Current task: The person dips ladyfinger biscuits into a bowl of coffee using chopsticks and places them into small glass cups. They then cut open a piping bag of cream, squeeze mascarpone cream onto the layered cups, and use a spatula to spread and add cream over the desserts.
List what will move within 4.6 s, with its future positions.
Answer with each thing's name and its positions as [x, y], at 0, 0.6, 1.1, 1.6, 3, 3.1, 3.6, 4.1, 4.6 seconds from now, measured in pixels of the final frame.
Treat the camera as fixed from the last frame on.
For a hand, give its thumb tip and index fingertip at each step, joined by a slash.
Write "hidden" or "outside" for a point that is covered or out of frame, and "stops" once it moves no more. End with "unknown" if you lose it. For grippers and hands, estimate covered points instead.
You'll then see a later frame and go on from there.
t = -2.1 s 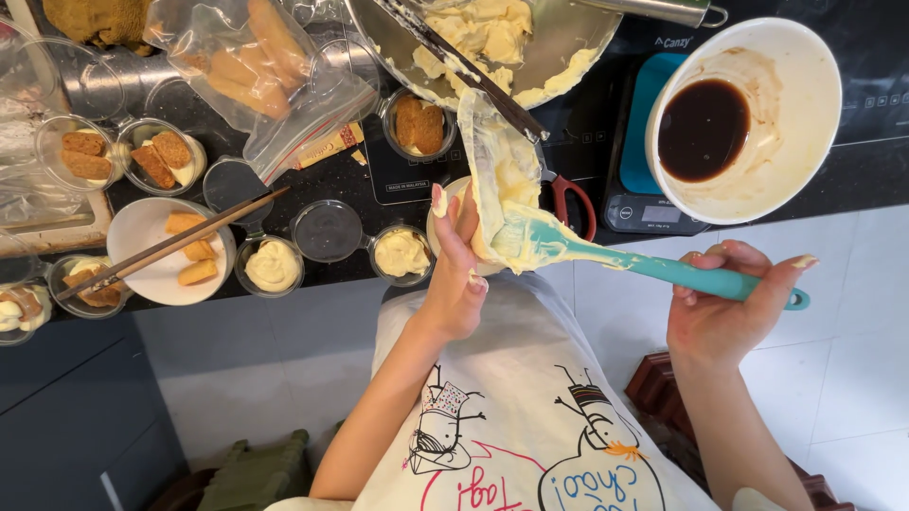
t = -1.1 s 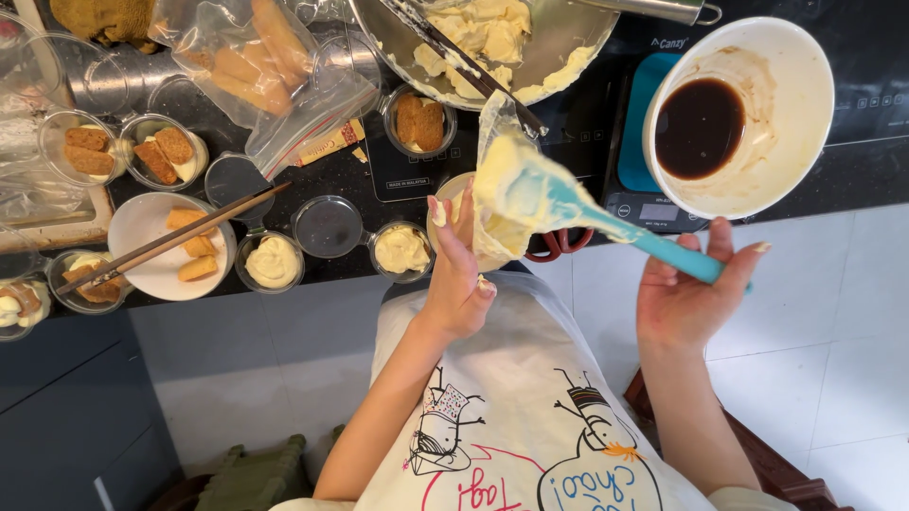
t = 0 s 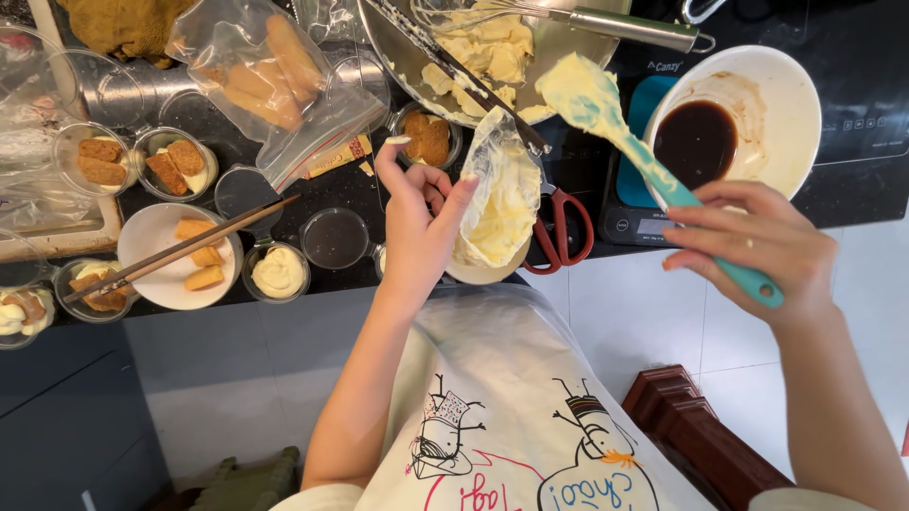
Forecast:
teal silicone spatula: [650, 169] [714, 224] [641, 270] [676, 220] [605, 279] [591, 286] [584, 316] [590, 294] [608, 286]
cream-smeared plastic piping bag: [497, 194] [496, 198] [487, 210] [492, 208] [471, 242] [462, 243] [467, 245] [470, 239] [496, 248]
left hand: [469, 178]/[407, 141] [475, 188]/[419, 143] [478, 226]/[418, 154] [468, 233]/[405, 157] [468, 295]/[398, 257] [462, 307]/[393, 262] [436, 213]/[407, 186] [447, 208]/[429, 199] [463, 240]/[460, 238]
right hand: [663, 263]/[673, 228] [848, 367]/[828, 313] [669, 353]/[649, 284] [831, 216]/[766, 224] [658, 287]/[633, 275] [642, 299]/[623, 289] [604, 369]/[601, 330] [633, 299]/[616, 296] [672, 288]/[641, 289]

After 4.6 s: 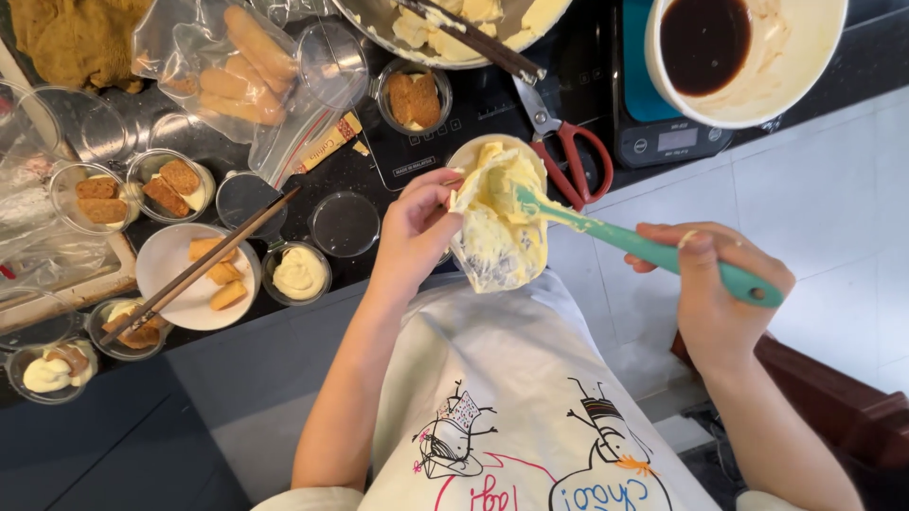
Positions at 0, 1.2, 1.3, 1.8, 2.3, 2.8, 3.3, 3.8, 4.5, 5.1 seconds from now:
teal silicone spatula: [618, 237] [609, 217] [610, 216] [652, 179] [638, 73] [680, 150] [632, 247] [575, 256] [596, 133] [514, 59]
cream-smeared plastic piping bag: [497, 220] [509, 238] [510, 236] [497, 229] [480, 226] [471, 228] [481, 232] [469, 235] [467, 230] [466, 224]
left hand: [461, 218]/[458, 217] [428, 199]/[446, 197] [416, 198]/[441, 200] [400, 205]/[426, 192] [381, 219]/[400, 193] [372, 223]/[388, 196] [416, 225]/[407, 198] [417, 224]/[400, 184] [399, 227]/[392, 162] [397, 218]/[388, 147]
right hand: [686, 226]/[654, 234] [747, 183]/[695, 204] [744, 187]/[699, 207] [814, 185]/[765, 212] [718, 190]/[706, 144] [734, 266]/[724, 213] [724, 298]/[691, 268] [634, 261]/[612, 262] [637, 36]/[622, 104] outside/[521, 11]

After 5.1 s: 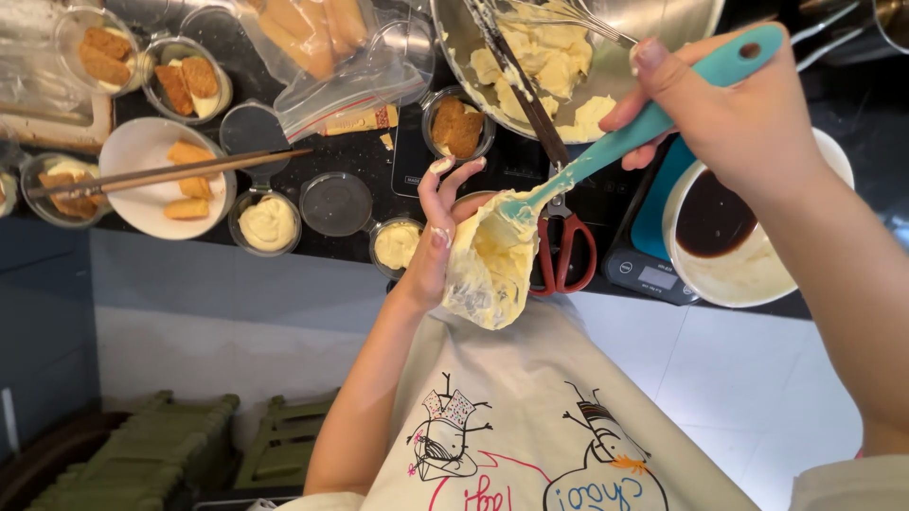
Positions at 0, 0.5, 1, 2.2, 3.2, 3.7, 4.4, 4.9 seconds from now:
teal silicone spatula: [611, 148] [574, 137] [580, 168] [597, 128] [664, 192] [767, 216] [672, 223] [751, 284]
cream-smeared plastic piping bag: [491, 261] [494, 255] [504, 260] [510, 244] [504, 237] [520, 243] stops
left hand: [439, 231]/[447, 157] [430, 198]/[471, 135] [453, 186]/[502, 124] [454, 200]/[493, 154] [473, 160]/[533, 149] [478, 162]/[533, 149] [474, 167]/[527, 154] [472, 167]/[527, 152]
right hand: [643, 52]/[634, 112] [561, 70]/[561, 107] [555, 143]/[557, 164] [584, 61]/[581, 88] [881, 84]/[784, 138] [759, 359]/[743, 318] [635, 317]/[656, 294] [748, 404]/[767, 373]

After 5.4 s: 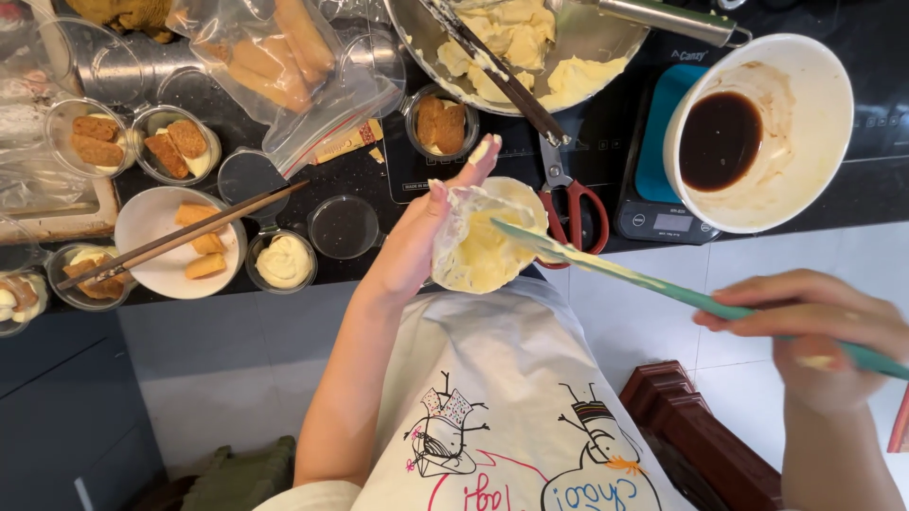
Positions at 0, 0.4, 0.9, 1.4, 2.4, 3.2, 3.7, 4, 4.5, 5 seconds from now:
teal silicone spatula: [668, 290] [689, 298] [645, 293] [607, 219] [618, 202] [704, 163] [589, 272] [560, 293] [545, 320] [621, 183]
cream-smeared plastic piping bag: [486, 238] [485, 244] [499, 239] [514, 233] [504, 224] [530, 238] [499, 244] [482, 245] [512, 239] [538, 233]
left hand: [434, 180]/[489, 144] [447, 196]/[501, 157] [502, 172]/[553, 156] [536, 116]/[597, 128] [474, 225]/[472, 213] [541, 190]/[553, 195] [576, 180]/[611, 178] [577, 181]/[618, 170] [561, 145]/[595, 132] [575, 135]/[589, 139]
right hand: [796, 350]/[731, 316] [875, 336]/[832, 340] [732, 333]/[690, 308] [620, 236]/[629, 234] [648, 186]/[652, 196] [610, 162]/[621, 174] [527, 324]/[563, 272] [512, 351]/[549, 275] [507, 375]/[537, 294] [570, 252]/[566, 237]

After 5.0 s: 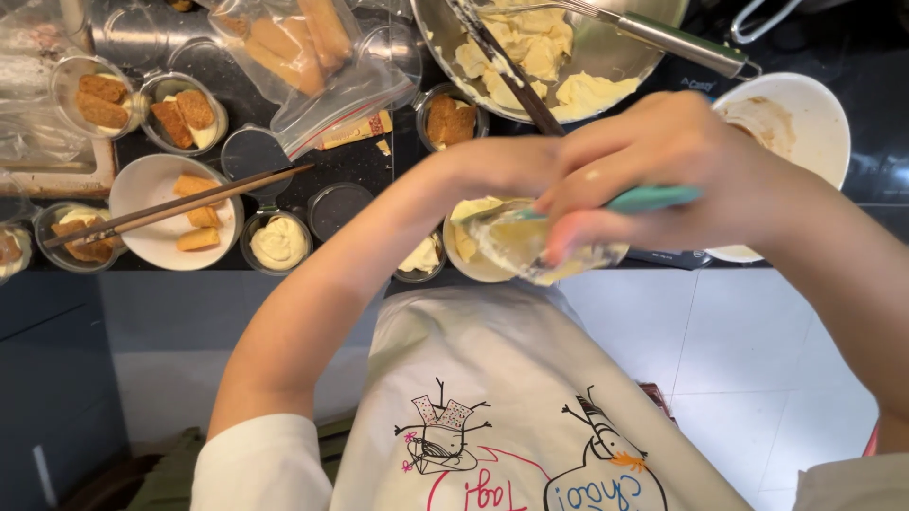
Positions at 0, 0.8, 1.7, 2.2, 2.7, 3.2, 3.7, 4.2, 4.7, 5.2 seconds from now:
teal silicone spatula: [611, 203] [559, 176] [552, 215] [592, 260] [662, 213] [690, 207] [673, 228] [691, 231] [639, 168] [647, 204]
cream-smeared plastic piping bag: [528, 244] [531, 238] [477, 222] [499, 226] [563, 243] [556, 271] [536, 282] [523, 261] [502, 264] [495, 269]
left hand: [570, 152]/[583, 156] [470, 244]/[451, 232] [440, 236]/[443, 237] [453, 234]/[462, 229] [470, 238]/[473, 227] [482, 252]/[479, 242] [477, 241]/[475, 230] [446, 226]/[448, 218] [436, 225]/[430, 217] [432, 225]/[426, 219]
right hand: [558, 266]/[555, 251] [578, 163]/[589, 175] [520, 292]/[517, 255] [556, 335]/[557, 279] [703, 246]/[681, 226] [803, 177]/[745, 205] [784, 187]/[724, 229] [866, 205]/[795, 242] [619, 284]/[647, 251] [658, 312]/[683, 281]

